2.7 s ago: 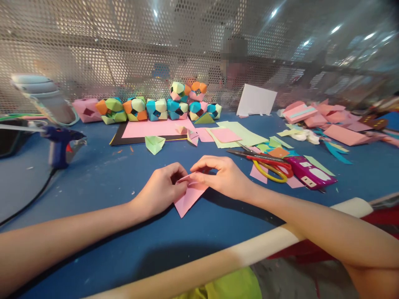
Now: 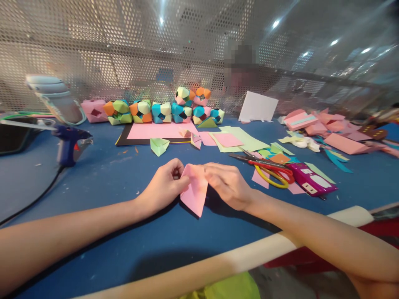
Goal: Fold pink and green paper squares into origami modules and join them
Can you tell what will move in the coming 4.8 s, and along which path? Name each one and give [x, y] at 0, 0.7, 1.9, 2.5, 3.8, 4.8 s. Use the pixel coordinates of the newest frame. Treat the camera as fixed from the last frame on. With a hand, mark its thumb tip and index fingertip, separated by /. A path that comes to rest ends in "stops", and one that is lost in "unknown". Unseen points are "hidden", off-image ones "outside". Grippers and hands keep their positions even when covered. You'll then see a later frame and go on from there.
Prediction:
pink origami paper: [195, 189] [199, 195] [198, 197] [201, 197] [197, 194] [198, 199]
left hand: [188, 177]/[181, 179] [193, 176]/[186, 181] [194, 181]/[185, 182] [196, 182]/[187, 184] [195, 176]/[193, 184] [191, 183]/[187, 189]
right hand: [205, 172]/[192, 177] [193, 180]/[190, 180] [194, 179]/[188, 186] [197, 175]/[194, 181] [199, 177]/[193, 177] [197, 177]/[194, 184]

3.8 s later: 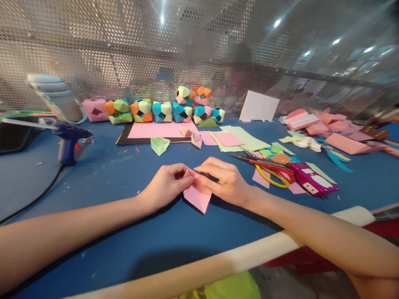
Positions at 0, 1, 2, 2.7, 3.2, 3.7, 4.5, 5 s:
pink origami paper: [198, 194] [198, 198] [197, 186] [193, 179] [194, 172] [194, 171] [197, 169] [196, 168]
left hand: [196, 175]/[193, 183] [191, 182]/[188, 188] [191, 175]/[187, 180] [186, 173]/[185, 176] [187, 168]/[184, 171] [186, 172]/[183, 170] [196, 169]/[191, 167] [194, 162]/[194, 167]
right hand: [199, 176]/[193, 176] [197, 177]/[194, 183] [198, 174]/[208, 187] [200, 175]/[212, 185] [198, 172]/[205, 182] [197, 176]/[195, 171] [201, 176]/[195, 166] [202, 166]/[199, 163]

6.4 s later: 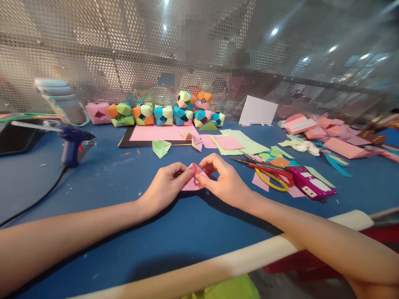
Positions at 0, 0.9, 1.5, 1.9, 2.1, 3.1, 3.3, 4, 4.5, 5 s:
pink origami paper: [193, 178] [195, 186] [195, 184] [195, 181] [193, 183] [195, 183] [191, 184] [193, 186] [195, 179] [195, 182]
left hand: [198, 169]/[195, 179] [198, 175]/[200, 177] [196, 171]/[196, 176] [199, 181]/[196, 177] [195, 180]/[193, 180] [197, 182]/[196, 180] [194, 182]/[192, 182] [193, 184]/[192, 184] [197, 184]/[197, 179] [194, 183]/[194, 180]
right hand: [198, 176]/[200, 171] [198, 176]/[203, 183] [201, 174]/[204, 185] [201, 173]/[203, 183] [200, 175]/[200, 184] [201, 174]/[200, 182] [197, 180]/[197, 182] [199, 180]/[202, 190] [202, 176]/[208, 186] [200, 177]/[207, 187]

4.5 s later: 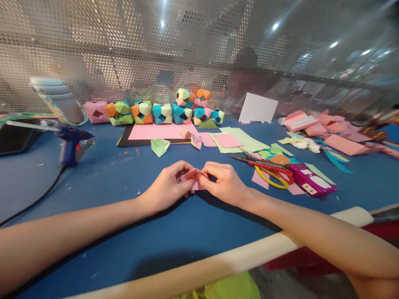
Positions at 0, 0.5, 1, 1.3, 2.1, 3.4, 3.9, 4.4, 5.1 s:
pink origami paper: [195, 178] [195, 180] [192, 179] [192, 179] [193, 181] [194, 182] [192, 183] [193, 182] [182, 177]
left hand: [196, 182]/[196, 178] [193, 181]/[193, 179] [194, 176]/[190, 175] [195, 176]/[190, 176] [193, 179]/[191, 177] [194, 177]/[190, 177] [192, 177]/[188, 178] [198, 175]/[190, 177] [188, 169]/[180, 175]
right hand: [201, 174]/[207, 184] [199, 176]/[206, 186] [198, 176]/[206, 188] [198, 177]/[206, 189] [197, 179]/[208, 190] [206, 171]/[211, 186] [214, 159]/[213, 177] [209, 162]/[209, 177] [209, 168]/[211, 182]

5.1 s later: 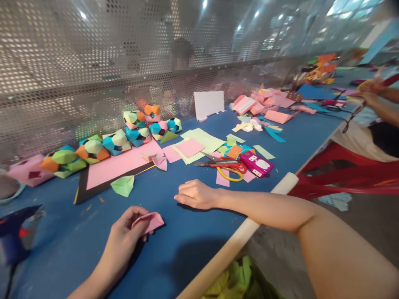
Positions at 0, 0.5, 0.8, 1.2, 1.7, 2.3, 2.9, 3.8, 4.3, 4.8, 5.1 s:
pink origami paper: [152, 222] [151, 218] [152, 220] [149, 219] [146, 215] [149, 216] [147, 212] [147, 214] [147, 210] [151, 214] [153, 214]
green origami module: [123, 185] [123, 185] [123, 185] [128, 187] [156, 194] [152, 201] [159, 195] [155, 200] [154, 198] [156, 201] [158, 198]
left hand: [154, 213]/[150, 218] [149, 214]/[147, 214] [151, 218]/[150, 218] [147, 216]/[145, 216] [145, 212]/[143, 214] [149, 214]/[147, 214] [146, 208]/[144, 208] [145, 210]/[144, 209] [141, 211]/[144, 209] [149, 210]/[141, 199] [151, 213]/[147, 202]
right hand: [175, 199]/[184, 205] [171, 195]/[178, 204] [145, 191]/[136, 181] [133, 187]/[128, 186] [158, 197]/[160, 198] [153, 194]/[157, 205] [160, 192]/[156, 190] [153, 199]/[155, 198] [154, 201]/[152, 198] [155, 204]/[150, 205] [161, 199]/[153, 197]

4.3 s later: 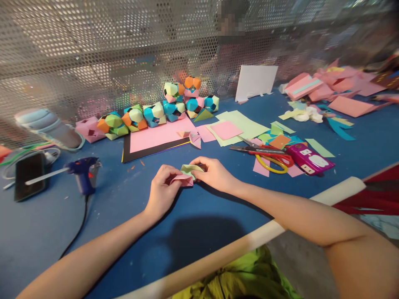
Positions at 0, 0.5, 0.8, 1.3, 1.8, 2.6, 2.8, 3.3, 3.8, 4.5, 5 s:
pink origami paper: [185, 179] [187, 184] [189, 185] [188, 184] [182, 177] [191, 168] [191, 168] [184, 186] [183, 174] [189, 187] [184, 181]
green origami module: [191, 170] [193, 174] [193, 172] [192, 174] [196, 165] [192, 179] [192, 179] [190, 179] [191, 177] [192, 175] [200, 157]
left hand: [179, 179]/[183, 178] [185, 180]/[178, 169] [186, 183]/[184, 173] [186, 181]/[179, 169] [184, 177]/[182, 171] [189, 181]/[188, 172] [191, 181]/[188, 173] [186, 176]/[181, 175] [192, 180]/[186, 174] [193, 180]/[185, 174] [187, 176]/[186, 176]
right hand: [191, 173]/[189, 170] [191, 176]/[186, 176] [195, 173]/[188, 169] [192, 177]/[188, 175] [199, 167]/[195, 160] [195, 170]/[200, 172] [196, 171]/[200, 172] [193, 173]/[191, 168] [193, 174]/[191, 171] [196, 164]/[194, 168] [206, 150]/[206, 152]

